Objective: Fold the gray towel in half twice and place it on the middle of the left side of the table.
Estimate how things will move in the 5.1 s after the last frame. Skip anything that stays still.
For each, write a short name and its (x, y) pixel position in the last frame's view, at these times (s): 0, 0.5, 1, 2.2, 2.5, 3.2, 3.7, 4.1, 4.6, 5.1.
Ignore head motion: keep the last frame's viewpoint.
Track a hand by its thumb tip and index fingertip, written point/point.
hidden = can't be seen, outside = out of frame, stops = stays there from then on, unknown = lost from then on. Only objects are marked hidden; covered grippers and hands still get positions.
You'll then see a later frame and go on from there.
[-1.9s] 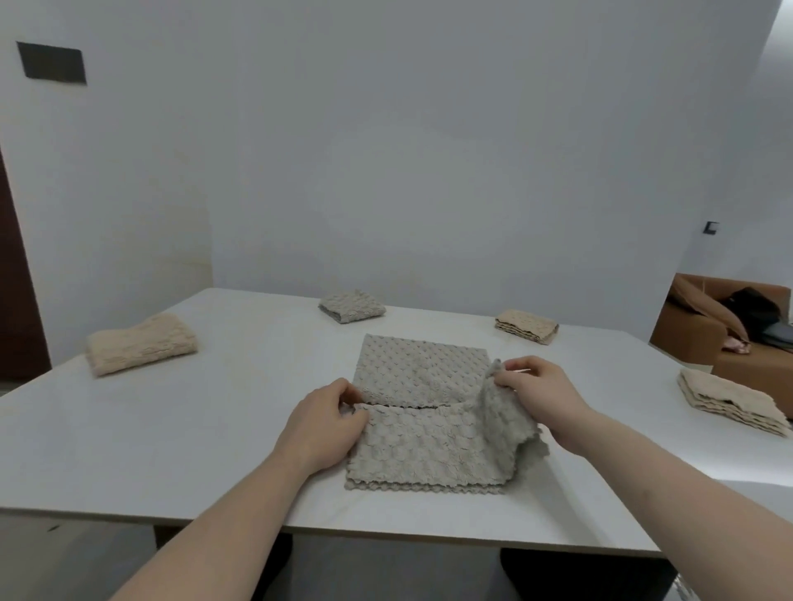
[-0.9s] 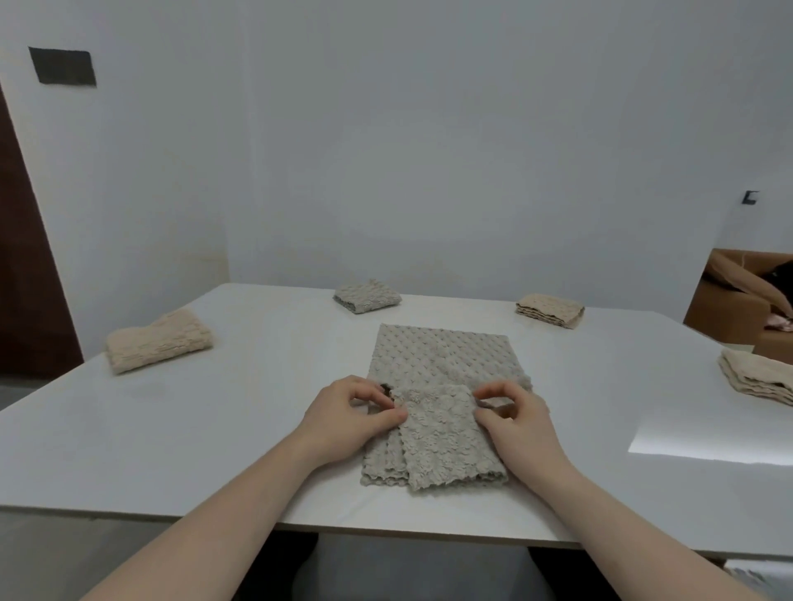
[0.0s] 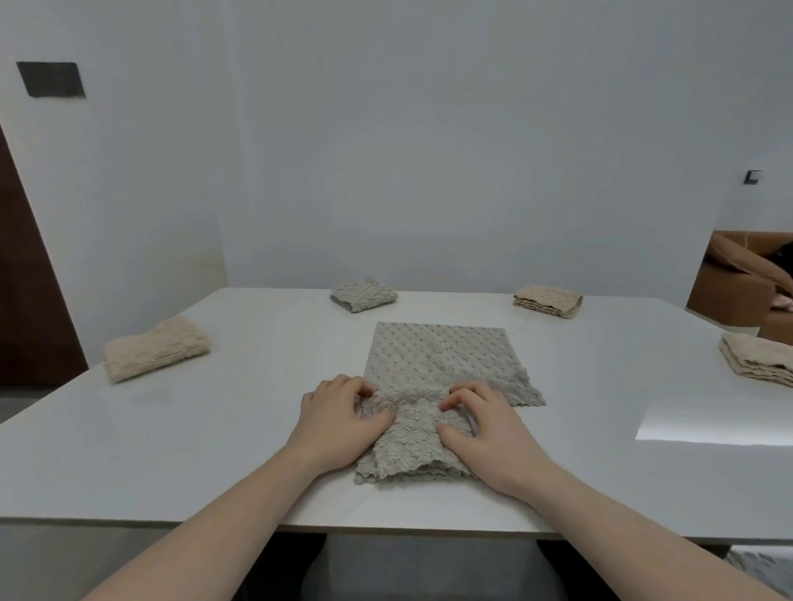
gray textured towel: (416, 439) (417, 439) (413, 452) (175, 459) (183, 439) (186, 423) (219, 457) (217, 439) (253, 444) (253, 444)
left hand: (395, 407)/(377, 396) (390, 409)/(374, 400) (391, 427)/(370, 429) (158, 389)/(142, 371) (159, 377)/(150, 368) (195, 359)/(181, 345) (269, 368)/(270, 353) (328, 434)/(331, 398) (350, 423)/(344, 400) (398, 399)/(406, 387)
right hand: (441, 425)/(441, 413) (439, 425)/(440, 414) (442, 430)/(442, 402) (266, 470)/(283, 413) (265, 465)/(280, 409) (264, 467)/(280, 408) (294, 433)/(307, 397) (471, 414)/(473, 382) (496, 415)/(494, 397) (532, 415)/(517, 408)

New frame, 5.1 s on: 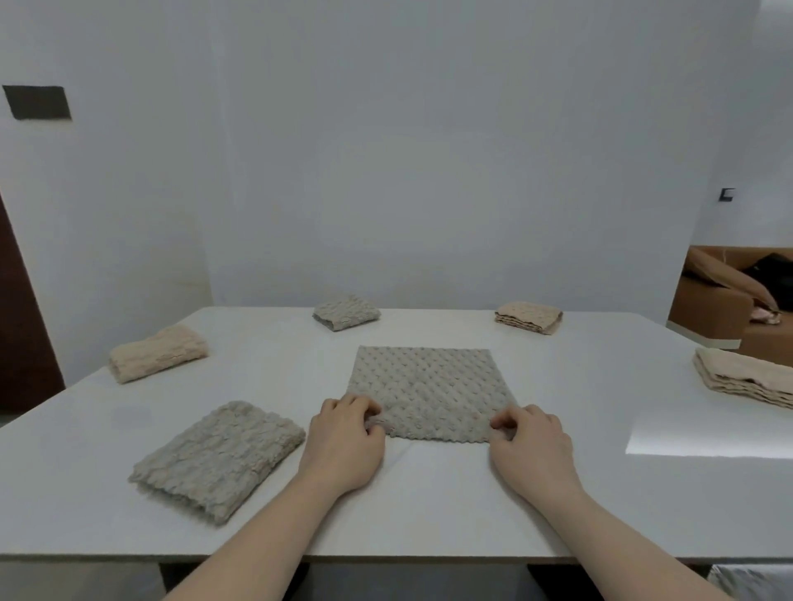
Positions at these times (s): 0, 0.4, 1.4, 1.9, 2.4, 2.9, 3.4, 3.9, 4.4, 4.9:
gray textured towel: (430, 393) (434, 393) (438, 426) (448, 361) (446, 404) (443, 434) (441, 451) (446, 446) (441, 418) (446, 411)
left hand: (372, 420)/(381, 407) (366, 407)/(367, 416) (365, 460)/(364, 468) (331, 226)/(324, 254) (350, 308)/(349, 318) (363, 380)/(360, 397) (355, 453)/(324, 476) (448, 465)/(436, 418) (450, 430)/(431, 392) (430, 403)/(404, 380)
right hand: (505, 433)/(490, 426) (523, 408)/(514, 415) (527, 459)/(515, 448) (578, 233)/(577, 234) (538, 295)/(536, 301) (548, 384)/(535, 389) (555, 483)/(546, 486) (491, 443)/(502, 410) (488, 415)/(495, 386) (503, 397)/(527, 392)

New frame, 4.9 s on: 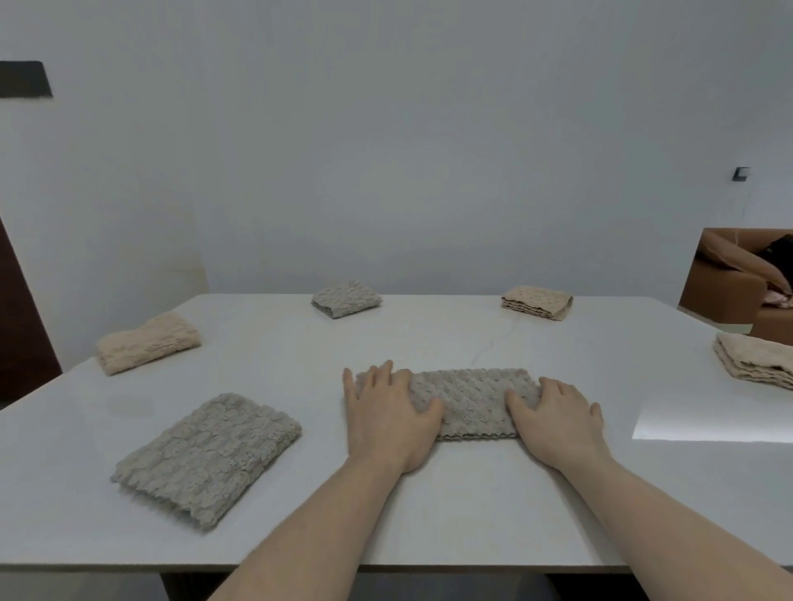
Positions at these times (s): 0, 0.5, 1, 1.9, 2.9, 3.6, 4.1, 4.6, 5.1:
gray textured towel: (452, 403) (483, 402) (489, 401) (455, 397) (451, 399) (452, 402) (454, 400) (491, 443) (569, 465)
left hand: (436, 395)/(408, 370) (431, 401)/(415, 383) (428, 400)/(417, 388) (449, 382)/(443, 402) (426, 398)/(418, 368) (429, 399)/(418, 373) (431, 410)/(412, 383) (442, 433)/(413, 397) (436, 446)/(420, 428)
right hand: (515, 388)/(539, 382) (561, 386)/(566, 384) (557, 379)/(588, 350) (473, 417)/(458, 389) (471, 403)/(476, 368) (480, 384)/(481, 405) (481, 406)/(484, 403) (529, 446)/(530, 424) (544, 417)/(538, 380)

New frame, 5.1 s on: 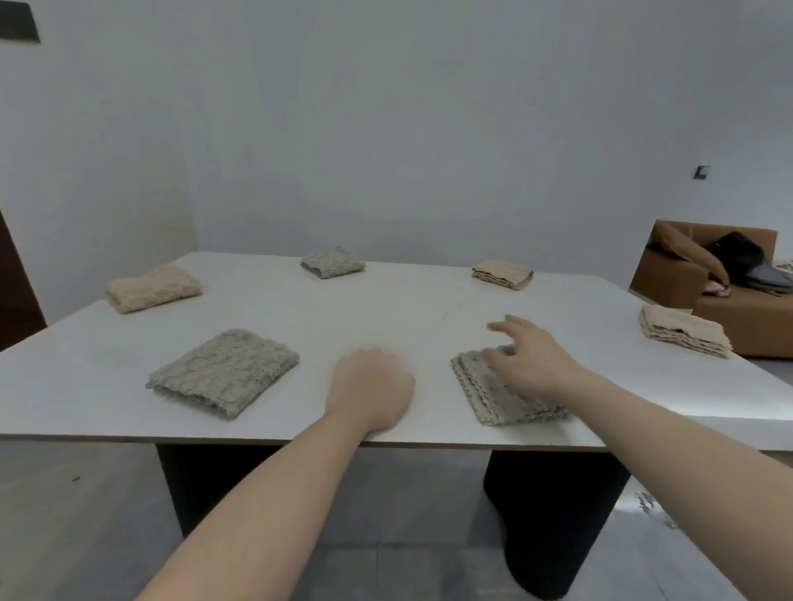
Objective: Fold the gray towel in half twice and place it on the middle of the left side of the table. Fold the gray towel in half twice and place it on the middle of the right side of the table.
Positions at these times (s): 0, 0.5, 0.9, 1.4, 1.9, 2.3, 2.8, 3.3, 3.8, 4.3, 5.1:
gray textured towel: (224, 371) (224, 371) (224, 371) (224, 371) (224, 371) (224, 371) (224, 371) (224, 371) (229, 369) (235, 391) (242, 398)
gray textured towel: (506, 387) (557, 385) (602, 398) (612, 405) stops
left hand: (406, 370)/(394, 361) (406, 373)/(391, 357) (406, 373)/(392, 356) (405, 374)/(392, 357) (403, 383)/(393, 353) (398, 387)/(393, 354) (395, 384)/(387, 352) (355, 332)/(360, 335) (218, 339)/(221, 339) (182, 326)/(181, 331) (161, 342)/(186, 351)
right hand: (489, 349)/(488, 324) (517, 385)/(503, 361) (565, 398)/(553, 377) (478, 378)/(468, 359) (468, 380)/(458, 360) (458, 383)/(456, 360) (460, 381)/(458, 360) (431, 341)/(435, 343) (364, 318)/(368, 318) (317, 318)/(335, 319) (240, 359)/(264, 366)

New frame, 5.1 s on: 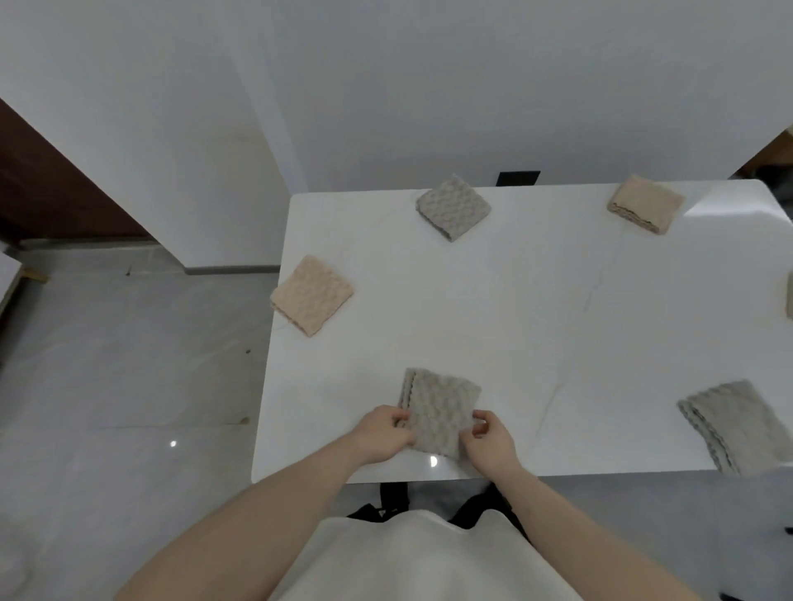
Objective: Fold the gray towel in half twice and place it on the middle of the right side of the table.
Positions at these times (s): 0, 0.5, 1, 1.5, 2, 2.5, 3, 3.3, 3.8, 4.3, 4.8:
gray textured towel: (440, 413) (429, 426) (427, 430) (428, 432) (428, 432) (425, 433) (426, 434) (424, 433) (423, 432) stops
left hand: (414, 437)/(416, 419) (405, 452)/(396, 426) (397, 432)/(388, 441) (412, 446)/(403, 450) (400, 451)/(408, 424) (391, 479)/(414, 425) (393, 476)/(412, 427) (388, 492)/(398, 438) (366, 501)/(378, 454) (232, 447)/(246, 417) (246, 399)/(260, 368)
right hand: (464, 432)/(471, 419) (453, 468)/(464, 433) (459, 468)/(461, 422) (456, 477)/(448, 427) (457, 491)/(452, 433) (451, 486)/(441, 429) (448, 487)/(442, 431) (452, 486)/(441, 441) (445, 475)/(446, 447) (393, 450)/(435, 436) (305, 418)/(328, 387)

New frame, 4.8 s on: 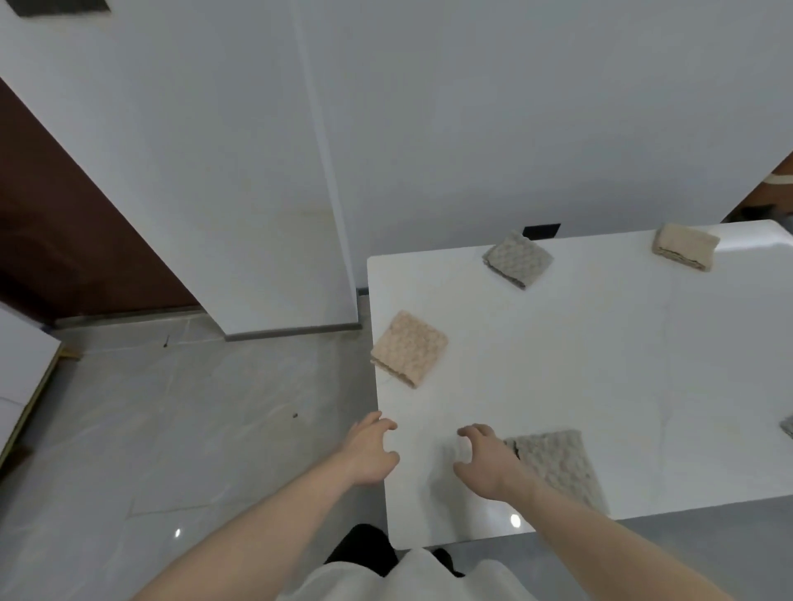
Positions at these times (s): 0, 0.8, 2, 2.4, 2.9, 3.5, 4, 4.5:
left hand: (391, 452)/(390, 420) (379, 351)/(372, 335) (372, 344)/(365, 343) (380, 346)/(379, 353) (380, 338)/(399, 311) (384, 347)/(413, 325) (391, 351)/(419, 328) (410, 348)/(419, 329)
right hand: (459, 465)/(463, 434) (429, 384)/(451, 366) (416, 359)/(433, 341) (409, 344)/(425, 339) (414, 368)/(433, 340) (408, 378)/(416, 343) (418, 394)/(438, 359) (470, 453)/(497, 419)

